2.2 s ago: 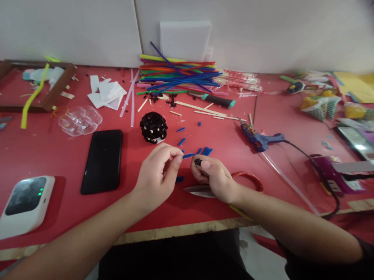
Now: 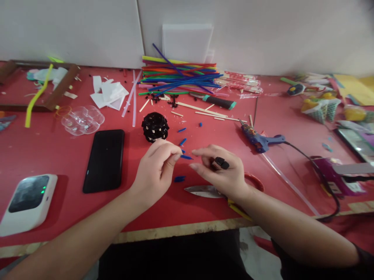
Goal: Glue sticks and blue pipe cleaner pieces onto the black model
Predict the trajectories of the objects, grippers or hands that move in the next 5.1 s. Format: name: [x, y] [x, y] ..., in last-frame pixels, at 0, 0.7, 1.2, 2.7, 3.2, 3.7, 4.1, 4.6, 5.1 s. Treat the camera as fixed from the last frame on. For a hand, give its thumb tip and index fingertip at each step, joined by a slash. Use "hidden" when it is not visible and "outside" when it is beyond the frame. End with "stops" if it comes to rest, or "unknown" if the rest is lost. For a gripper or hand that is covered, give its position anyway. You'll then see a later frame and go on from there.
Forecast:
black round model with wooden sticks: [155, 128] [155, 128] [155, 128] [155, 128] [155, 128] [155, 128] [158, 131] [179, 151] [183, 151]
beige lighter with black top: [220, 163] [224, 165] [225, 164] [221, 164] [215, 165] [216, 162] [219, 162] [229, 171] [226, 169]
short blue pipe cleaner piece: [186, 157] [187, 158] [187, 158] [186, 158] [185, 159] [188, 155] [190, 153] [196, 154] [195, 154]
left hand: [176, 153]/[181, 160] [177, 154]/[181, 162] [177, 155]/[180, 162] [180, 155]/[178, 163] [180, 157]/[178, 164] [172, 149]/[150, 133] [169, 142]/[143, 108] [201, 167]/[181, 146] [195, 158]/[183, 142]
right hand: [192, 165]/[194, 162] [192, 166]/[193, 160] [197, 161]/[197, 161] [196, 161]/[195, 162] [193, 161]/[191, 161] [195, 158]/[194, 160] [197, 157]/[197, 160] [201, 161]/[203, 163] [200, 161]/[202, 165]

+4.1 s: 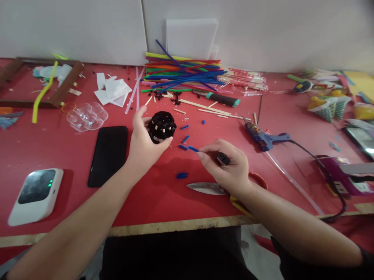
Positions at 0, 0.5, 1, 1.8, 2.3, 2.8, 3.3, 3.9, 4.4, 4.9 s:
black round model with wooden sticks: [161, 128] [183, 147] stops
beige lighter with black top: [223, 159] [232, 167] [229, 166] [226, 167] [225, 169] [229, 169] [231, 169] [231, 170] [226, 170] [224, 168]
short blue pipe cleaner piece: [193, 149] [199, 151] [198, 150] [199, 154] [197, 157] [200, 156] [200, 155] [199, 156] stops
left hand: [172, 139]/[147, 105] [204, 164]/[184, 143] [199, 154]/[186, 139] [195, 154]/[185, 137] [193, 153]/[185, 139] [196, 154]/[186, 136] [198, 157]/[187, 137] [194, 156]/[187, 138] stops
right hand: [200, 153]/[200, 156] [205, 158]/[206, 160] [203, 158]/[205, 161] [203, 161]/[204, 164] [200, 162]/[203, 166] [202, 162]/[206, 165] [203, 162]/[207, 165] [202, 164]/[206, 165] stops

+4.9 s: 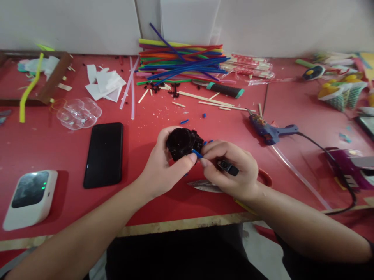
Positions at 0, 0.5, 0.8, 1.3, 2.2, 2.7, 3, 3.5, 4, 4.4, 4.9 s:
black round model with wooden sticks: [183, 144] [184, 144] [183, 144] [183, 144] [183, 144] [183, 144] [182, 144] [180, 143] [182, 143] [185, 143] [168, 125]
beige lighter with black top: [228, 167] [226, 167] [225, 167] [224, 166] [226, 166] [225, 165] [226, 168] [226, 175] [226, 170] [228, 165] [208, 156]
short blue pipe cleaner piece: [198, 154] [199, 156] [199, 155] [197, 156] [199, 156] [199, 156] [196, 157] [193, 153] [196, 155] [197, 151] [190, 153]
left hand: [195, 154]/[185, 134] [196, 154]/[185, 135] [194, 151]/[184, 136] [193, 152]/[184, 136] [194, 153]/[184, 135] [194, 152]/[184, 135] [193, 151]/[184, 136] [187, 147]/[180, 135] [190, 148]/[181, 135] [193, 152]/[184, 135] [161, 117]/[162, 114]
right hand: [201, 161]/[205, 165] [202, 161]/[207, 166] [201, 160]/[206, 166] [200, 160]/[204, 165] [201, 161]/[205, 165] [200, 161]/[205, 166] [199, 162]/[203, 166] [200, 164]/[205, 165] [199, 161]/[201, 163] [203, 158]/[205, 162] [201, 157]/[200, 159]

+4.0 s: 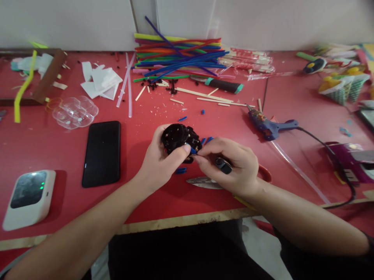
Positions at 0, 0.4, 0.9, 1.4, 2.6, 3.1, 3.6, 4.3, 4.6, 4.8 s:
black round model with wooden sticks: [180, 140] [183, 140] [167, 122] [153, 121] [162, 131] [186, 136] [220, 111] [272, 73] stops
beige lighter with black top: [223, 166] [226, 161] [206, 152] [214, 148] [232, 120] [243, 136] stops
short blue pipe cleaner piece: [193, 152] [195, 147] [188, 150] [182, 161] [182, 161] [182, 161] [182, 161] hidden hidden hidden
bunch of blue pipe cleaner cuttings: [207, 141] [207, 141] [207, 141] [207, 141] [207, 141] [207, 141] [207, 141] [205, 137] [185, 134] [185, 135]
left hand: [188, 145]/[179, 132] [191, 149]/[182, 132] [157, 114]/[160, 111] [126, 101]/[154, 110] [147, 111]/[159, 117] [129, 123]/[168, 113] [147, 120]/[171, 126] [186, 167]/[188, 168] [180, 157]/[183, 155] [180, 156]/[181, 154]
right hand: [197, 158]/[199, 160] [201, 155]/[203, 158] [199, 154]/[198, 156] [203, 148]/[199, 150] [241, 127]/[235, 128] [177, 143]/[182, 112] unknown

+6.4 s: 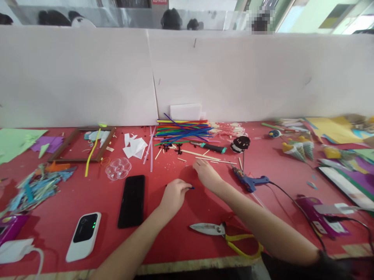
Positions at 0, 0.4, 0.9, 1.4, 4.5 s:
bunch of blue pipe cleaner cuttings: [192, 187] [171, 186] [166, 183] [168, 187] [201, 186]
left hand: [188, 189]/[193, 189] [173, 185]/[172, 186] [168, 184]/[167, 181] [168, 192]/[168, 182] [199, 216]/[195, 192]
right hand: [199, 172]/[194, 172] [201, 174]/[194, 173] [196, 204]/[186, 203] [192, 205]/[190, 206] [204, 172]/[202, 179]

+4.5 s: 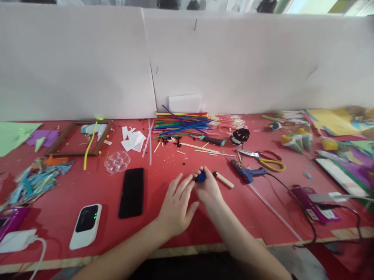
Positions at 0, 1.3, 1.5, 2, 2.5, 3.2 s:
bunch of blue pipe cleaner cuttings: [200, 177] [213, 187] [211, 186] hidden hidden [209, 156]
left hand: [198, 206]/[195, 183] [178, 167]/[189, 156] [177, 148]/[185, 139] [175, 181]/[189, 171] [174, 143]/[174, 142] [175, 162]/[171, 163]
right hand: [204, 164]/[201, 171] [212, 173]/[210, 185] [212, 173]/[209, 184] [205, 187]/[205, 200] [202, 187]/[201, 199] [207, 148]/[203, 144]

